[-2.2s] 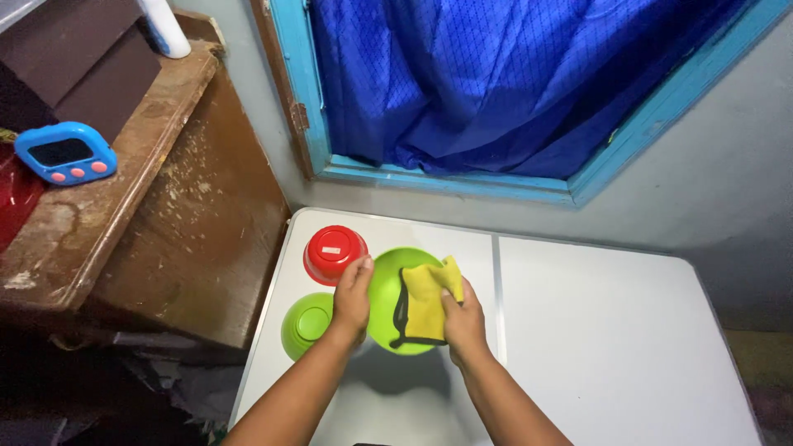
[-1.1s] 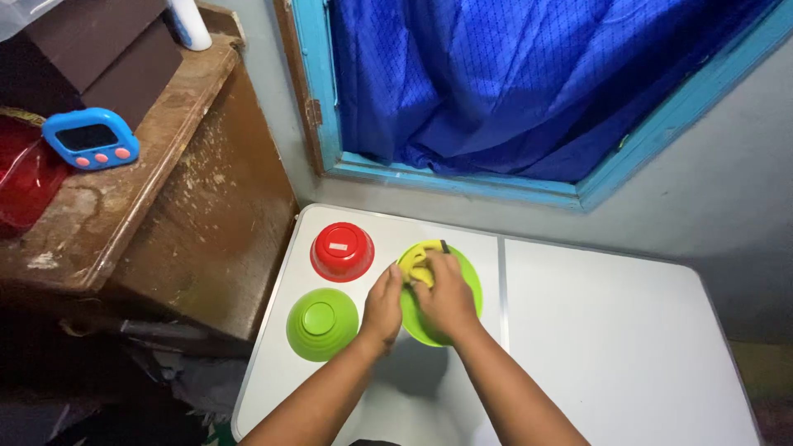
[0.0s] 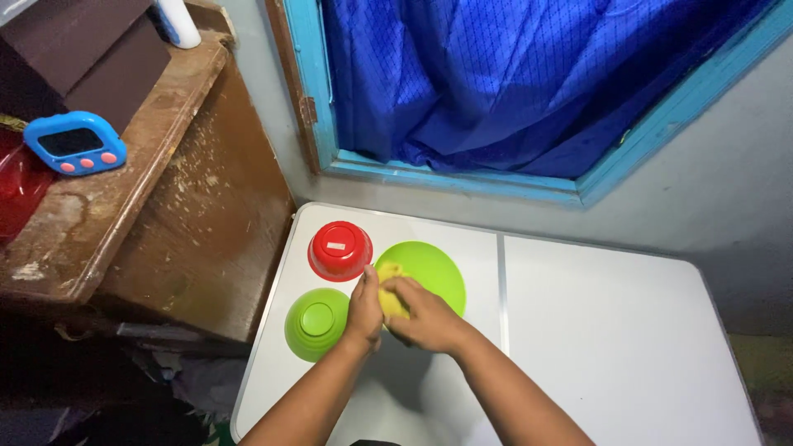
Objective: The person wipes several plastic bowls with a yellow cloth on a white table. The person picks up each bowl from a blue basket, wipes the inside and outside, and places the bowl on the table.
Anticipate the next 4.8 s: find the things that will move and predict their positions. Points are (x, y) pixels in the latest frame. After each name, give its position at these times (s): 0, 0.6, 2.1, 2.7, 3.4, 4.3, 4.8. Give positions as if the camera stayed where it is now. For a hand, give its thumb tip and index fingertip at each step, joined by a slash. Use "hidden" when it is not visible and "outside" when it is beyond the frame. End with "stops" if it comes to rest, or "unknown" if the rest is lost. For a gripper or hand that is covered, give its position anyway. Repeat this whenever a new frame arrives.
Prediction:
yellow cloth with dark trim: (393, 292) (405, 268) (445, 252) (439, 278) (433, 283) (454, 268) (448, 266)
green ribbed plastic bowl: (421, 286) (436, 283) (417, 279) (417, 300) (411, 307) (410, 265) (406, 265)
left hand: (365, 266)/(386, 263) (387, 256)/(401, 256) (386, 250)/(393, 264) (404, 251)/(404, 267) (408, 257)/(407, 271) (363, 232)/(373, 242) (366, 230)/(375, 239)
right hand: (390, 323)/(380, 289) (394, 295)/(392, 263) (442, 263)/(443, 228) (421, 276)/(433, 236) (417, 275)/(423, 251) (459, 233)/(448, 239) (451, 231)/(442, 237)

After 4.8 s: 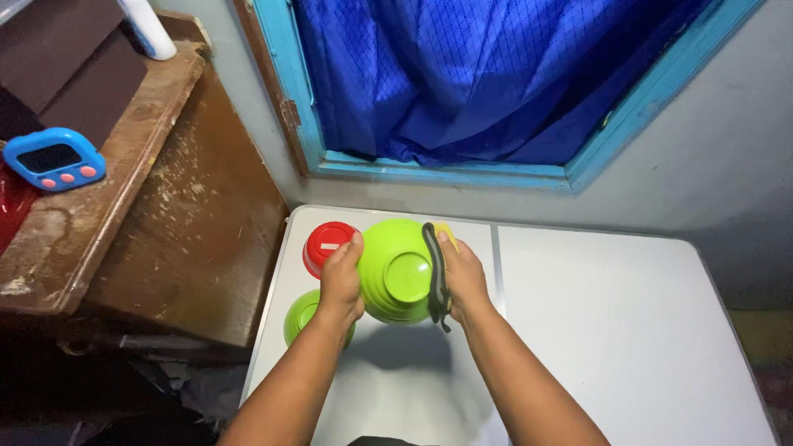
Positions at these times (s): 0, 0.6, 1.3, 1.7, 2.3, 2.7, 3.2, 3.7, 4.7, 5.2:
yellow cloth with dark trim: (439, 269) (440, 271) (447, 277) (430, 296) (421, 285) (397, 290) (414, 266) (430, 269) (379, 300) (354, 337)
green ribbed plastic bowl: (398, 270) (398, 268) (402, 283) (390, 262) (373, 265) (367, 273) (396, 290) (400, 297) (332, 294) (284, 311)
left hand: (357, 237)/(366, 246) (355, 237)/(365, 246) (362, 246)/(371, 260) (352, 247)/(362, 257) (341, 254)/(352, 268) (334, 256)/(342, 272) (368, 270)/(383, 278) (377, 264)/(394, 280) (348, 341)/(312, 273) (299, 349)/(269, 297)
right hand: (439, 233)/(432, 241) (447, 240)/(434, 249) (448, 246)/(441, 252) (450, 264)/(439, 263) (429, 265)/(430, 251) (411, 291)/(397, 274) (415, 243)/(415, 237) (420, 250)/(417, 236) (385, 284)/(382, 269) (347, 323)/(340, 309)

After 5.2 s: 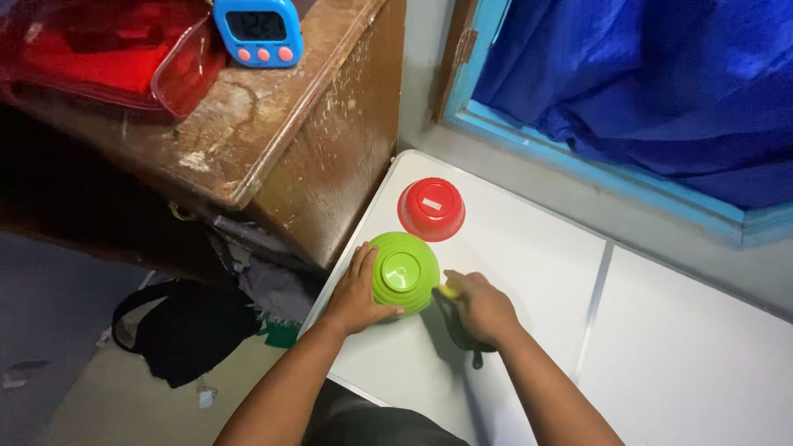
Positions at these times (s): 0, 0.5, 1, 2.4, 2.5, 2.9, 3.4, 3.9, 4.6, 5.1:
yellow cloth with dark trim: (458, 315) (439, 323) (439, 322) (682, 238) (707, 259) outside outside outside outside outside
green ribbed plastic bowl: (401, 273) (401, 265) (400, 264) (432, 295) stops
left hand: (403, 313)/(377, 247) (401, 302)/(381, 247) (399, 304)/(380, 246) (653, 233)/(656, 173) (677, 251)/(686, 191) outside outside outside outside outside
right hand: (455, 298)/(447, 278) (432, 306)/(433, 270) (433, 304)/(431, 269) (703, 263)/(694, 208) (728, 285)/(720, 229) outside outside outside outside outside

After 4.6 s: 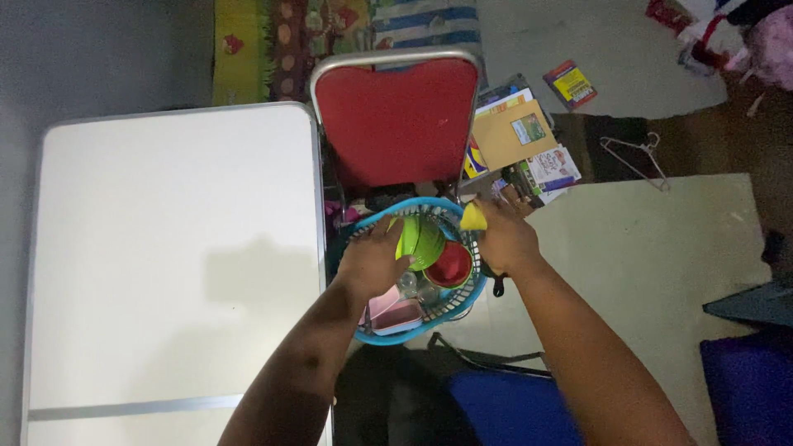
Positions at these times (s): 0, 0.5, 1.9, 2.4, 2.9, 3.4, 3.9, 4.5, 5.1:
yellow cloth with dark trim: (475, 219) (457, 238) (424, 238) (404, 241) (126, 428) outside outside outside outside
smooth lime-yellow plastic bowl: (404, 238) (404, 238) (379, 228) (351, 243) (243, 283) (138, 419) outside outside outside
left hand: (409, 260)/(402, 222) (411, 257)/(409, 234) (387, 240)/(369, 214) (299, 263)/(292, 238) outside/(55, 406) outside outside outside outside
right hand: (481, 234)/(479, 199) (455, 241)/(461, 222) (432, 231)/(435, 232) (417, 256)/(398, 195) (112, 333)/(90, 298) outside outside outside outside

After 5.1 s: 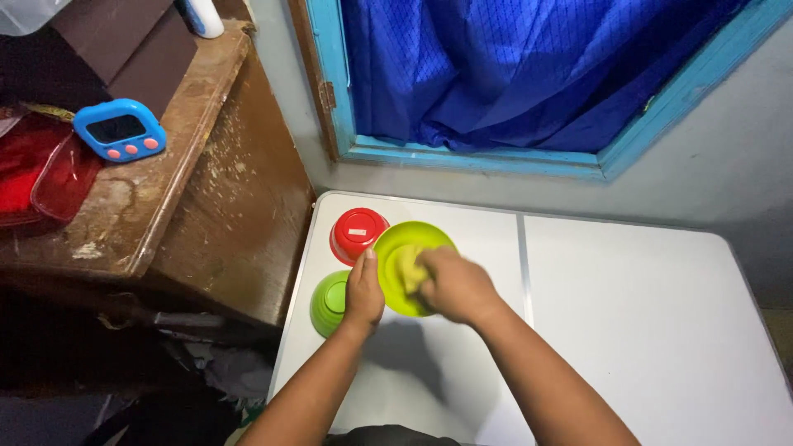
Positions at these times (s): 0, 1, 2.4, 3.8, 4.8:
yellow cloth with dark trim: (411, 269) (399, 271) (416, 249) (394, 307) (412, 307)
smooth lime-yellow plastic bowl: (414, 266) (422, 257) (425, 265) (414, 326) (412, 327)
left hand: (369, 253)/(384, 248) (373, 246)/(387, 234) (385, 248)/(392, 233) (381, 304)/(392, 289) (383, 304)/(397, 293)
right hand: (427, 282)/(420, 266) (400, 291)/(388, 270) (424, 271)/(419, 250) (388, 320)/(387, 313) (414, 326)/(415, 307)

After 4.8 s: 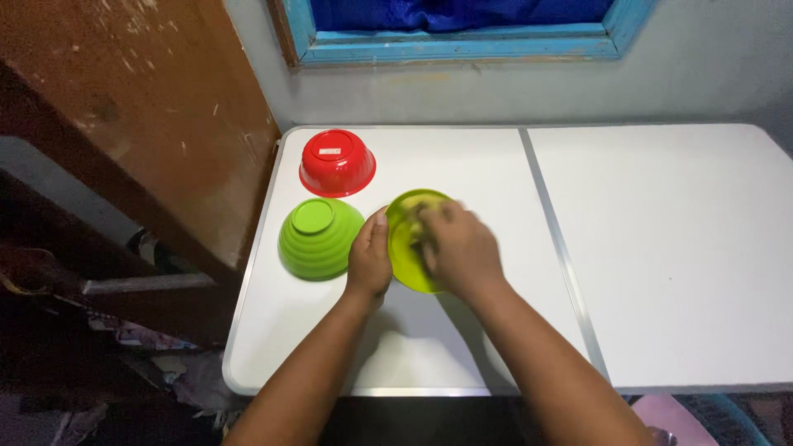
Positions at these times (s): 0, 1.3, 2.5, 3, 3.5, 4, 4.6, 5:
yellow cloth with dark trim: (420, 219) (429, 210) (422, 245) (427, 265) (424, 272) (420, 261) (418, 281) (425, 226)
smooth lime-yellow plastic bowl: (425, 240) (460, 241) (454, 264) (438, 245) (441, 248) (442, 249) (428, 257) (437, 270)
left hand: (381, 213)/(398, 202) (400, 209)/(417, 204) (411, 214)/(435, 228) (393, 210)/(410, 210) (392, 216)/(410, 210) (395, 221)/(411, 212) (397, 210)/(413, 210) (412, 202)/(433, 224)
right hand: (427, 244)/(425, 219) (421, 223)/(431, 197) (433, 264)/(423, 248) (433, 271)/(414, 256) (427, 281)/(414, 268) (425, 277)/(410, 257) (439, 294)/(423, 285) (416, 257)/(408, 250)

